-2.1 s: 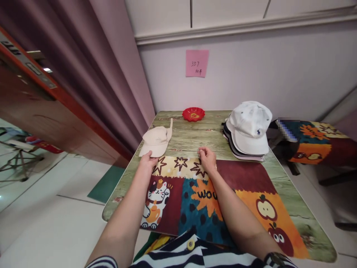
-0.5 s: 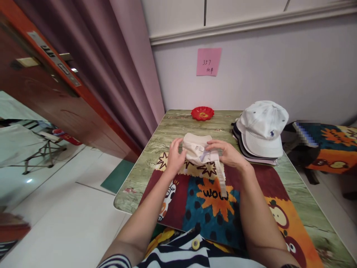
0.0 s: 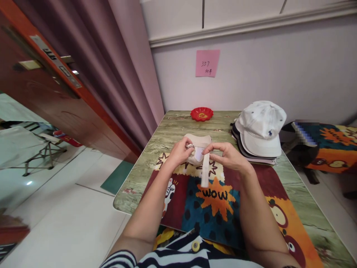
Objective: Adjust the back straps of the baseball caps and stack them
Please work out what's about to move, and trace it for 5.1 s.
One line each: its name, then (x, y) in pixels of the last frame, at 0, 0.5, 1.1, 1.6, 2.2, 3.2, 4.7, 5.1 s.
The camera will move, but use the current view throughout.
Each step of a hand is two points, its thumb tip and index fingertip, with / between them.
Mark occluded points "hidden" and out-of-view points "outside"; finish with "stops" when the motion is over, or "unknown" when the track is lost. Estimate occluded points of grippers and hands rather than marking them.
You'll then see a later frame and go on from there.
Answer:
right hand: (207, 156)/(204, 156) (211, 139)/(206, 140) (208, 142)/(209, 146) (204, 144)/(205, 149) (207, 144)/(205, 147) (207, 146)/(205, 149) (205, 148)/(203, 151) (209, 149)/(208, 154)

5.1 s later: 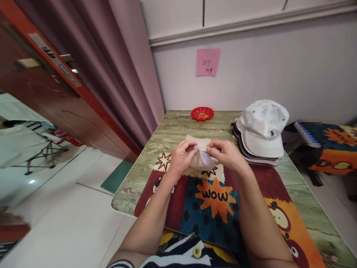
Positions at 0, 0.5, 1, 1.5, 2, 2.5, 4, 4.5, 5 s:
beige baseball cap: (201, 153) (200, 153) (201, 154) (201, 154) (201, 154) (201, 154) (197, 149) (200, 140) (200, 137)
right hand: (209, 149)/(208, 154) (205, 151)/(205, 155) (206, 150)/(207, 154) (206, 151)/(205, 155) (204, 151)/(205, 156) (204, 152)/(205, 158) (205, 152)/(207, 155) (204, 138)/(204, 140) (203, 139)/(203, 143)

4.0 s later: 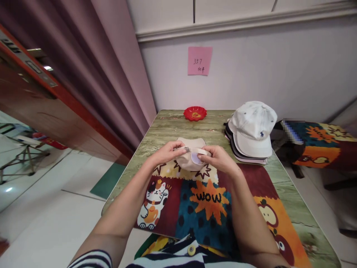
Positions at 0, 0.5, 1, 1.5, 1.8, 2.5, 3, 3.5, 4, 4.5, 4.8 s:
beige baseball cap: (191, 154) (194, 145) (194, 142) (192, 141) (192, 142) (191, 148) (190, 152) (190, 149) stops
right hand: (199, 157)/(201, 160) (197, 143)/(198, 144) (196, 144)/(197, 148) (191, 145)/(191, 147) (190, 147)/(191, 150) (189, 152)/(191, 156) (190, 148)/(193, 157) (190, 152)/(193, 154) (188, 150)/(191, 154) (187, 151)/(190, 154) (185, 152)/(187, 156)

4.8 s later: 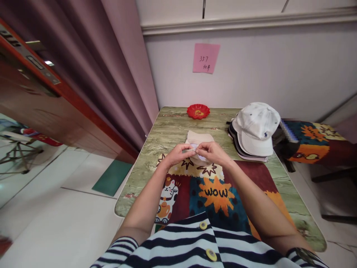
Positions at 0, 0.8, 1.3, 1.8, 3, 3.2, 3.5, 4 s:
beige baseball cap: (200, 147) (199, 149) (199, 149) (198, 149) (198, 167) (199, 166) (203, 168) (196, 151)
left hand: (196, 153)/(196, 154) (190, 152)/(188, 155) (187, 149)/(186, 151) (186, 157)/(190, 152) (172, 145)/(194, 147) (177, 144)/(195, 147) (186, 155)/(195, 158) (182, 148)/(184, 146)
right hand: (196, 151)/(198, 155) (208, 152)/(211, 157) (214, 147)/(212, 149) (213, 155)/(209, 151) (217, 144)/(206, 141) (217, 144)/(207, 141) (220, 145)/(213, 143) (220, 161)/(213, 156)

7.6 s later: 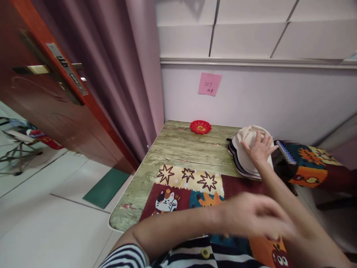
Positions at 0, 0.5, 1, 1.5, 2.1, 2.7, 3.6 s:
right hand: (242, 142)/(255, 133) (265, 178)/(260, 181) (225, 172)/(223, 170) (228, 143)/(237, 120) (224, 150)/(231, 132) (264, 170)/(264, 175) (258, 176)/(260, 177)

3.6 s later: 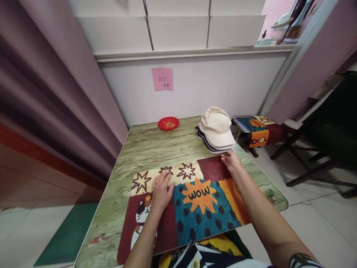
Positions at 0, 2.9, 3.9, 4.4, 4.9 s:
beige baseball cap: (217, 127) (185, 166) (189, 164) (184, 167) (185, 160)
stack of caps with white top cap: (214, 144) (228, 150) stops
left hand: (172, 182)/(172, 175) (172, 170)/(171, 169) (189, 168)/(185, 169) (166, 165)/(163, 165) (150, 162)/(156, 158)

